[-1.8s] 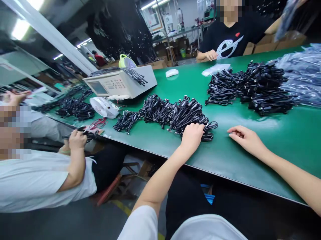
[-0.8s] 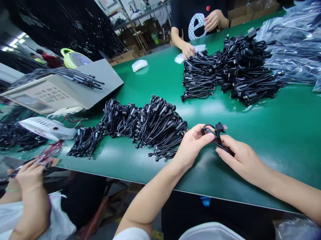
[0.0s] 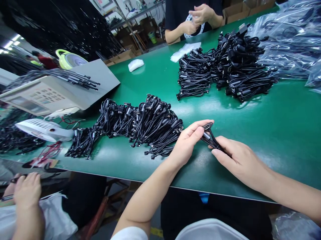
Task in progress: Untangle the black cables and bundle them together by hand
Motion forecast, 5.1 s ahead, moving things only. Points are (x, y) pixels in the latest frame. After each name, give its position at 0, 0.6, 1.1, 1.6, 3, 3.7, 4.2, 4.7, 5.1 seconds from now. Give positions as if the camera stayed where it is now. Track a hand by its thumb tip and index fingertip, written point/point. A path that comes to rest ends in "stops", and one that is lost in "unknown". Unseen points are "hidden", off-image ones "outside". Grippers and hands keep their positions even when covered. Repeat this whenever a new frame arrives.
folded black USB cable: (212, 139) (211, 139) (223, 159) (246, 125) (246, 126) (233, 135) (257, 130) (236, 142) (236, 143)
folded black USB cable: hidden hidden hidden hidden (174, 151) (174, 151) (174, 151) (193, 155) (215, 139)
left hand: (203, 127)/(211, 122) (203, 126)/(212, 122) (213, 136)/(220, 129) (231, 161)/(229, 145) (226, 153)/(234, 144) (230, 149)/(231, 153) (214, 169)/(216, 157) (190, 154)/(187, 145) (209, 137)/(218, 140)
right hand: (213, 149)/(223, 157) (212, 150)/(222, 158) (208, 151)/(216, 159) (235, 120)/(245, 125) (235, 118)/(248, 124) (230, 124)/(234, 131) (239, 122)/(253, 130) (215, 138)/(212, 139) (220, 135)/(211, 132)

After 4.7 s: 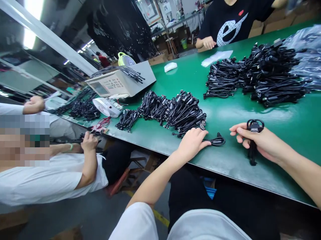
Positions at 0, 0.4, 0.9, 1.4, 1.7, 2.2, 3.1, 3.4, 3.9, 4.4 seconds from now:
folded black USB cable: (253, 139) (255, 139) (256, 136) (245, 139) (246, 139) (245, 141) (270, 129) (271, 129) (279, 127) (264, 133)
folded black USB cable: (213, 141) (237, 125) (231, 124) (230, 127) (231, 127) (231, 126) (257, 120) (259, 117) (263, 114) (252, 120)
left hand: (209, 142)/(207, 135) (231, 126)/(237, 132) (228, 122)/(224, 117) (233, 128)/(226, 117) (229, 121)/(222, 116) (228, 124)/(227, 111) (245, 147)/(247, 137) (244, 145)/(251, 135) (240, 142)/(248, 130) (246, 147)/(242, 137)
right hand: (236, 129)/(232, 131) (240, 127)/(233, 125) (237, 129)/(232, 132) (229, 138)/(229, 140) (230, 134)/(228, 140) (230, 136)/(230, 143) (253, 115)/(249, 116) (257, 115)/(253, 114) (258, 116)/(255, 112) (248, 121)/(245, 119)

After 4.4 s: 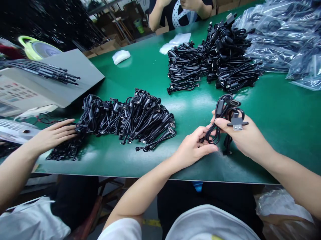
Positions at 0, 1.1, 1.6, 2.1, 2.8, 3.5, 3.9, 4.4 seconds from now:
folded black USB cable: (233, 128) (249, 119) hidden hidden (223, 138) stops
folded black USB cable: (219, 119) (222, 126) (216, 122) (212, 139) (217, 142) (215, 142) (218, 140) (215, 138)
folded black USB cable: (158, 140) (158, 140) (158, 140) (158, 140) (186, 134) (200, 133) (202, 129) (199, 129)
left hand: (218, 147)/(213, 135) (210, 144)/(220, 140) (210, 146)/(221, 135) (214, 155)/(218, 150) (195, 136)/(186, 127) (198, 122)/(196, 117) (194, 116)/(195, 117) (192, 112)/(192, 110)
right hand: (215, 118)/(212, 114) (226, 109)/(223, 109) unknown

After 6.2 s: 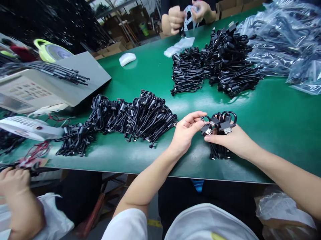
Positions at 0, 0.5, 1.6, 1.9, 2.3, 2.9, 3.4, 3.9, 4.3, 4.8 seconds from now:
folded black USB cable: (223, 133) (225, 132) (218, 136) (213, 138) (222, 135) (214, 136) (228, 136) (239, 121) (246, 115) (246, 114)
folded black USB cable: (211, 133) (211, 131) (205, 128) (204, 129) (204, 126) (207, 129) (218, 139) (227, 123) (233, 117) (234, 115)
left hand: (205, 121)/(205, 115) (213, 140)/(214, 114) (200, 128)/(208, 120) (199, 130)/(203, 118) (201, 129)/(210, 114) (207, 127)/(212, 110) (199, 117)/(209, 110) (225, 156)/(217, 146) (223, 147)/(221, 144) (222, 141)/(221, 143)
right hand: (203, 137)/(208, 132) (204, 136)/(205, 130) (215, 137)/(211, 131) (216, 134)/(206, 127) (225, 136)/(205, 125) (216, 136)/(206, 118) (210, 127)/(208, 128) (225, 110)/(223, 111) (233, 105)/(232, 105) (234, 104)/(232, 104)

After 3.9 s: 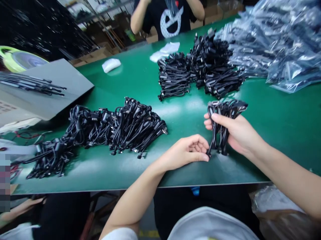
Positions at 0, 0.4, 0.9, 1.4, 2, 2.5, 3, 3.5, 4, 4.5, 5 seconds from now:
folded black USB cable: (225, 123) (231, 117) (231, 116) (223, 122) (215, 129) (212, 137) (209, 142) (208, 141) (208, 140) (218, 126) (218, 127)
folded black USB cable: (213, 127) (219, 119) (219, 118) hidden hidden hidden hidden hidden hidden hidden hidden
folded black USB cable: hidden hidden hidden hidden (157, 134) (190, 133) (191, 139) (192, 138) (191, 136) (202, 119) (201, 119)
left hand: (213, 161)/(206, 151) (212, 152)/(210, 147) (210, 145)/(211, 146) (196, 141)/(197, 135) (162, 137)/(162, 131) (181, 124)/(180, 119) (177, 126)/(176, 125) (178, 124)/(180, 120) (178, 123)/(180, 119) (205, 152)/(199, 142) (207, 149)/(200, 146)
right hand: (210, 113)/(208, 114) (217, 108)/(217, 107) (218, 107)/(217, 107) unknown

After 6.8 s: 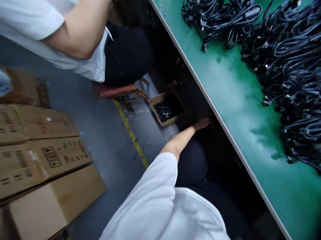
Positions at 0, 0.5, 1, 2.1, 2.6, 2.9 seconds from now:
folded black USB cable: hidden hidden (293, 156) outside outside outside

